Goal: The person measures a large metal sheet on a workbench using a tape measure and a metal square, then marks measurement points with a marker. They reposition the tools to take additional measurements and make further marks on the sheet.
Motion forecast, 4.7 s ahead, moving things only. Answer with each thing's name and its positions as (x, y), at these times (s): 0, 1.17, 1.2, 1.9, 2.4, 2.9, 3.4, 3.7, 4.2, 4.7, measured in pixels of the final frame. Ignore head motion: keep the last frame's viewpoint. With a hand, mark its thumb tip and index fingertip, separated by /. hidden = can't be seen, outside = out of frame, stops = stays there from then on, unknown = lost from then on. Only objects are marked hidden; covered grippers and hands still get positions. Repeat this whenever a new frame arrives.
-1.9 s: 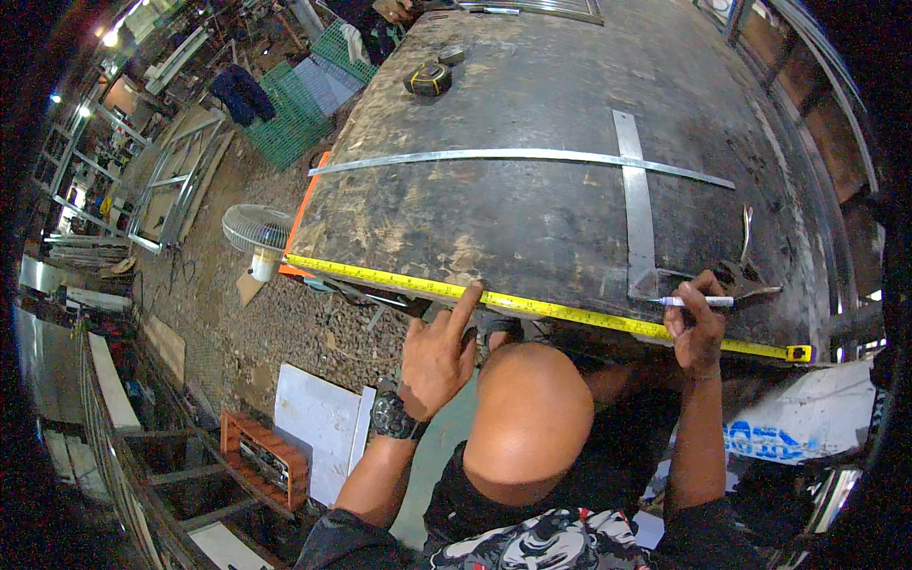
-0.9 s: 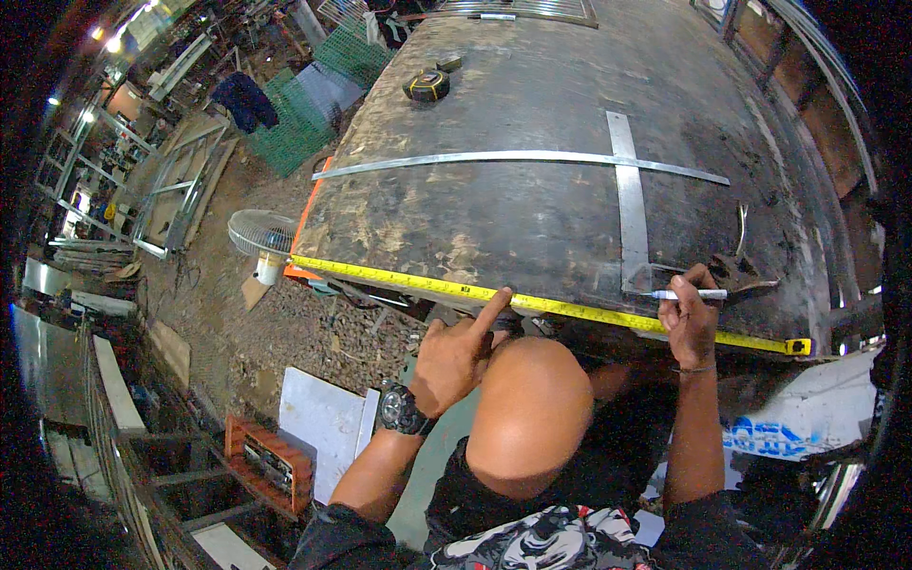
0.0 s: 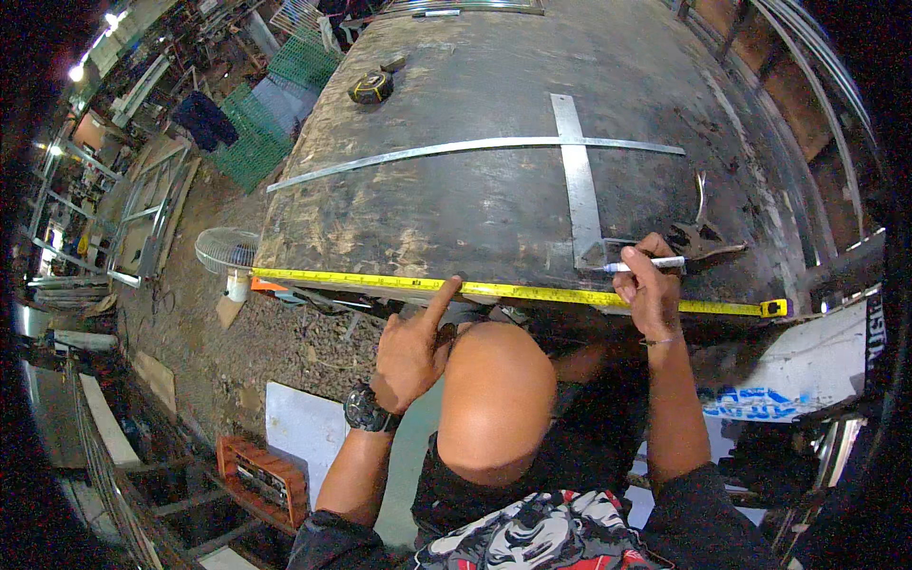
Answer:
white marker pen: (643, 265) (509, 197) (471, 199) (325, 223) (346, 196) (412, 212) (424, 221) (420, 228) (421, 230) (492, 223)
left hand: (458, 334)/(452, 279) (409, 276)/(419, 304) (409, 275)/(420, 303) (413, 276)/(425, 301) (408, 276)/(418, 300) (398, 277)/(408, 305) (402, 280)/(406, 299) (409, 281)/(409, 298) (415, 282)/(415, 300) (443, 280)/(448, 303)
right hand: (626, 248)/(635, 263) (492, 200)/(503, 206) (449, 204)/(459, 206) (305, 241)/(319, 239) (320, 212)/(335, 208) (384, 221)/(402, 223) (394, 236)/(412, 234) (390, 244)/(407, 241) (392, 246)/(408, 244) (459, 222)/(474, 229)

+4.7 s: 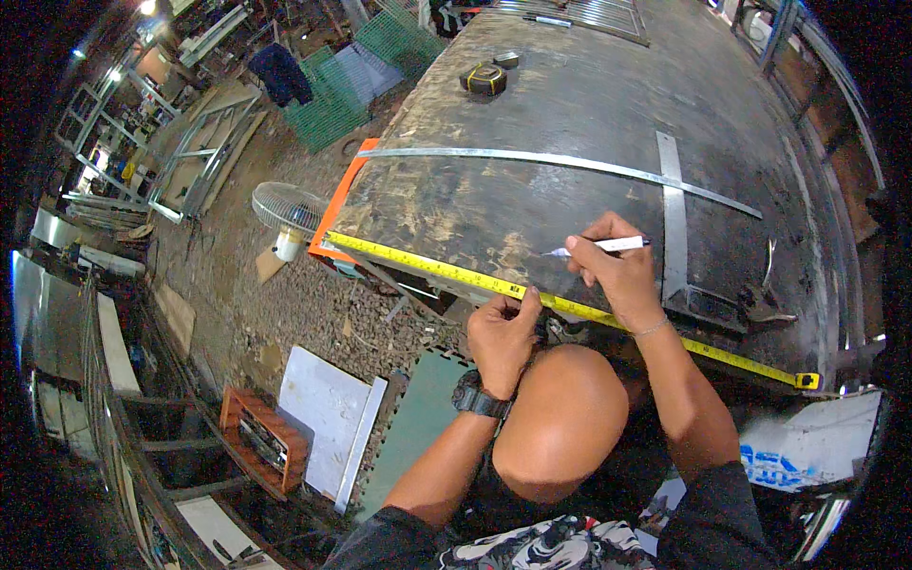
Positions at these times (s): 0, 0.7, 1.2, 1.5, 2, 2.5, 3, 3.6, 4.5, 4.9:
white marker pen: (600, 247) (617, 261) (683, 251) (634, 268) (632, 270) (627, 272) (626, 274) (733, 299) (738, 333) (721, 340)
left hand: (533, 290)/(530, 313) (556, 300)/(551, 318) (556, 297)/(550, 322) (555, 293)/(550, 320) (555, 295)/(548, 316) (552, 294)/(548, 320) (551, 297)/(549, 316) (547, 290)/(541, 320) (538, 288)/(532, 309) (539, 286)/(534, 307)
right hand: (570, 238)/(581, 248) (588, 257)/(598, 264) (670, 235)/(676, 249) (608, 260)/(617, 271) (602, 265)/(613, 273) (598, 270)/(609, 277) (597, 273)/(608, 280) (721, 284)/(719, 284) (727, 324)/(726, 323) (703, 334)/(707, 336)

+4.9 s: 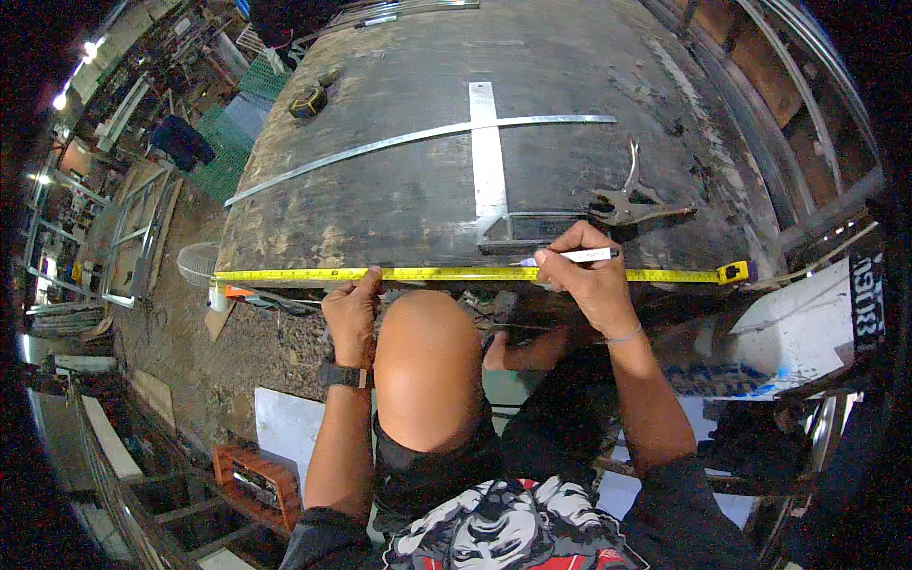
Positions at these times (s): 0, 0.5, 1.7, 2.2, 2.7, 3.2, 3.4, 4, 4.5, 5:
white marker pen: (569, 258) (558, 253) (582, 251) (566, 248) (559, 251) (590, 243) (605, 248) (600, 254) (602, 254) (620, 251)
right hand: (538, 257)/(550, 258) (530, 250)/(544, 257) (555, 246)/(568, 256) (539, 245)/(550, 252) (532, 250)/(544, 256) (565, 237)/(576, 245) (581, 243)/(592, 251) (574, 249)/(587, 259) (574, 249)/(587, 258) (595, 244)/(604, 253)

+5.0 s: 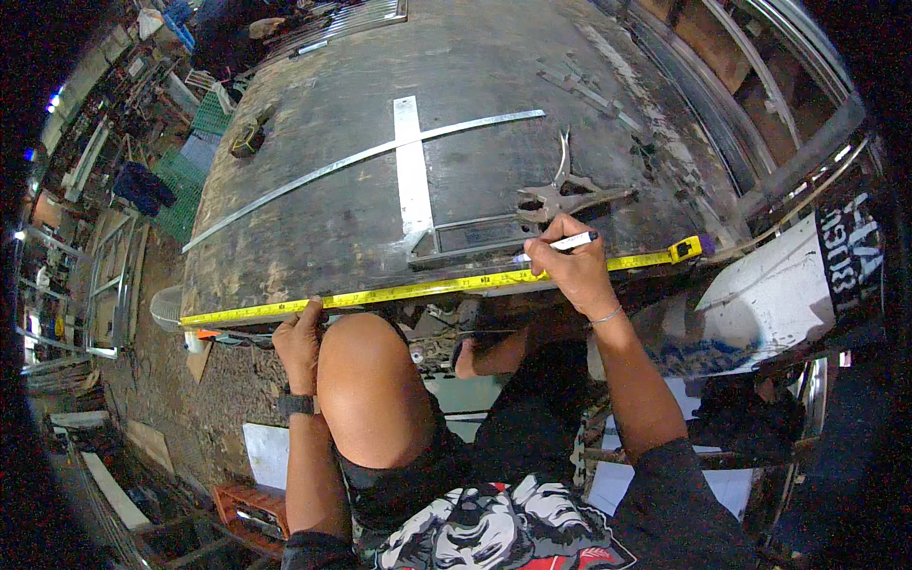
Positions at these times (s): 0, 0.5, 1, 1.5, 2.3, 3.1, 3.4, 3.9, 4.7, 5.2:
white marker pen: (556, 247) (553, 252) (572, 247) (569, 250) (580, 240) stops
left hand: (315, 296)/(319, 318) (313, 297)/(316, 319) (311, 296)/(316, 316) (311, 298)/(317, 316) (390, 395)/(386, 384) (522, 343)/(517, 328) (509, 344)/(501, 324) (486, 325)/(504, 323) (546, 315)/(536, 279) (523, 308)/(506, 267)
right hand: (528, 244)/(540, 251) (524, 249)/(538, 256) (546, 244)/(558, 252) (542, 247)/(555, 255) (556, 234)/(570, 241) stops

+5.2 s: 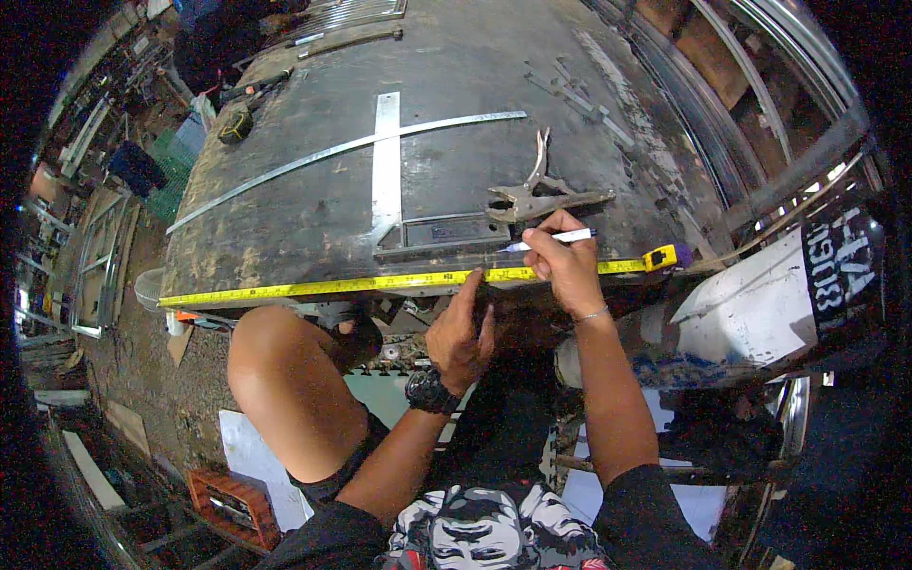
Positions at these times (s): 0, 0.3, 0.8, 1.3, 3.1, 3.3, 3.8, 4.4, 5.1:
white marker pen: (549, 239) (557, 239) (558, 252) (557, 251) (580, 255) (582, 254) (574, 253) (586, 248) (590, 245)
left hand: (489, 308)/(473, 266) (489, 316)/(473, 270) (509, 317)/(475, 273) (501, 316)/(474, 272) (477, 324)/(465, 275) (477, 327)/(464, 278) (482, 319)/(467, 271) (479, 318)/(464, 271) (487, 315)/(467, 269)
right hand: (527, 232)/(538, 239) (536, 230)/(546, 240) (531, 244)/(544, 252) (530, 245)/(543, 253) (554, 249)/(565, 255) (553, 253)/(565, 257) (543, 250)/(555, 256) (560, 245)/(572, 253) (565, 238)/(574, 249)

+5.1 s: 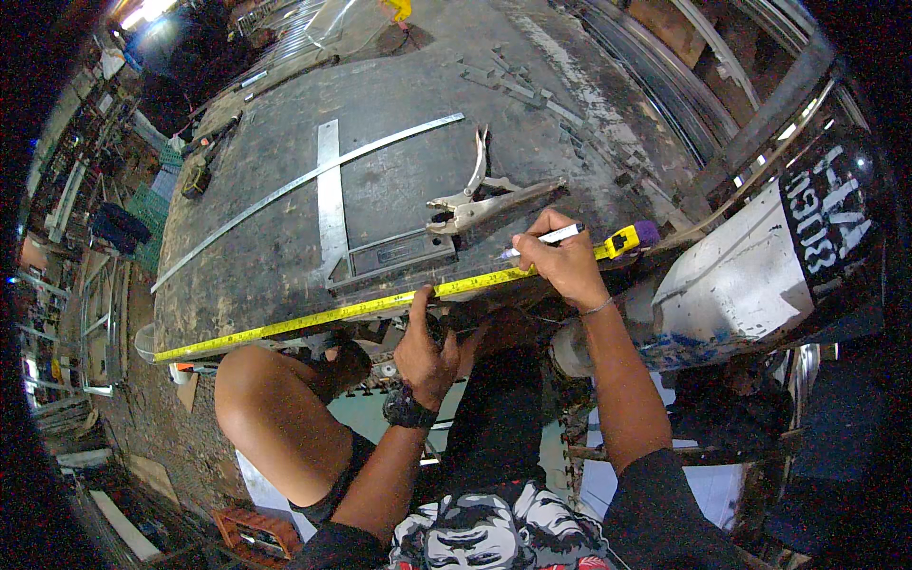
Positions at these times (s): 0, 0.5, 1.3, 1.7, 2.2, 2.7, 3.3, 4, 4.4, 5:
white marker pen: (544, 241) (545, 238) (554, 235) (553, 236) (561, 230) (565, 232) (566, 229) (572, 218) stops
left hand: (454, 327)/(424, 285) (506, 347)/(492, 279) (521, 327)/(522, 269) (526, 326)/(527, 269) (529, 328)/(529, 265) (538, 322)/(542, 268) (542, 324)/(539, 264) stops
right hand: (516, 238)/(528, 247) (519, 233)/(531, 240) (531, 235)/(542, 239) (528, 239)/(543, 242) (537, 229)/(548, 234) (542, 236)/(555, 238) (544, 230)/(553, 234) (540, 226)/(557, 232) (540, 220)/(559, 230) (543, 219)/(560, 232)

